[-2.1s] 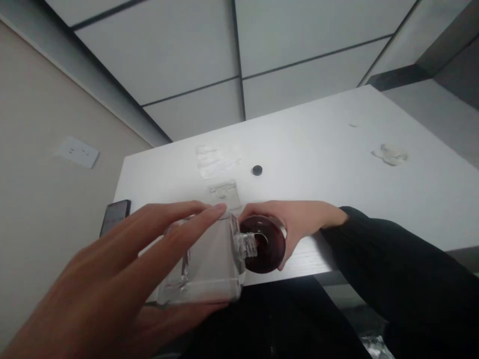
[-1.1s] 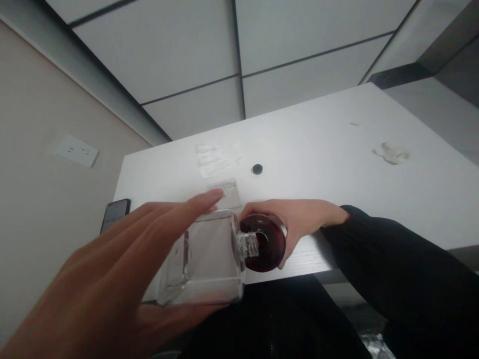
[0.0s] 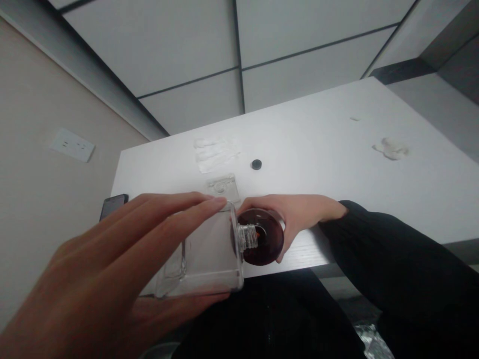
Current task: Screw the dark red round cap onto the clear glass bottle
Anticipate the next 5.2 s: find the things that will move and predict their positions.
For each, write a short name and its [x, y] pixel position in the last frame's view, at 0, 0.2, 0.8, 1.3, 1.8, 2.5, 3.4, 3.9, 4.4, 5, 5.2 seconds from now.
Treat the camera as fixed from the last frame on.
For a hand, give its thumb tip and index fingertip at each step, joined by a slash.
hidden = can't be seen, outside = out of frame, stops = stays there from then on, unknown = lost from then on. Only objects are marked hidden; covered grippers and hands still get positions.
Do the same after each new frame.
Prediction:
left hand: [212, 297]/[218, 203] [214, 292]/[221, 203] [214, 295]/[222, 203] [207, 295]/[219, 209] [198, 298]/[223, 226] [205, 295]/[216, 212] [210, 288]/[222, 206] [203, 294]/[218, 209] [203, 304]/[222, 214] [213, 298]/[225, 211] [214, 293]/[224, 207]

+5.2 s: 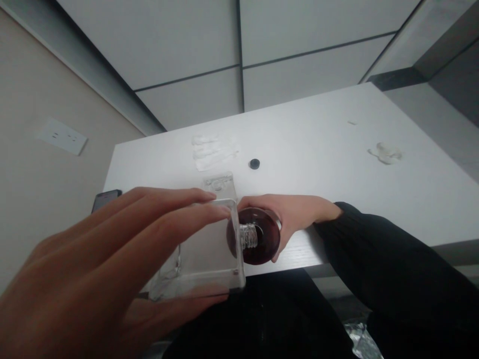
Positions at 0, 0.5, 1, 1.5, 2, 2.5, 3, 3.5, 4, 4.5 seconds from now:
left hand: [209, 293]/[222, 205] [210, 299]/[226, 219] [206, 298]/[229, 225] [209, 294]/[231, 217] [206, 299]/[228, 225] [208, 297]/[232, 222] [206, 289]/[232, 224] [205, 292]/[230, 223] [209, 292]/[231, 220] [205, 282]/[226, 223]

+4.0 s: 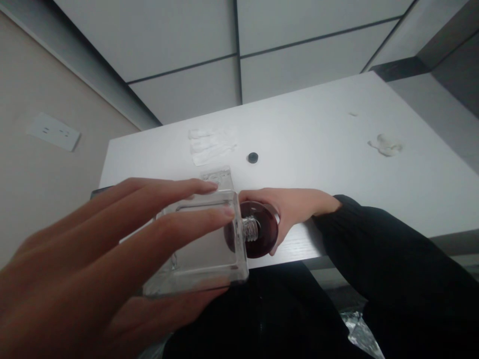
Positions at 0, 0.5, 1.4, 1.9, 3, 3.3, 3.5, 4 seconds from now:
clear square glass bottle: [201, 242] [202, 242] [204, 244] [205, 245] [209, 245] [208, 246] [210, 245] [213, 246]
left hand: [204, 287]/[226, 214] [200, 277]/[221, 217] [208, 277]/[227, 216] [208, 274]/[227, 216] [209, 284]/[227, 219] [213, 275]/[233, 213] [218, 280]/[236, 214] [210, 283]/[232, 221]

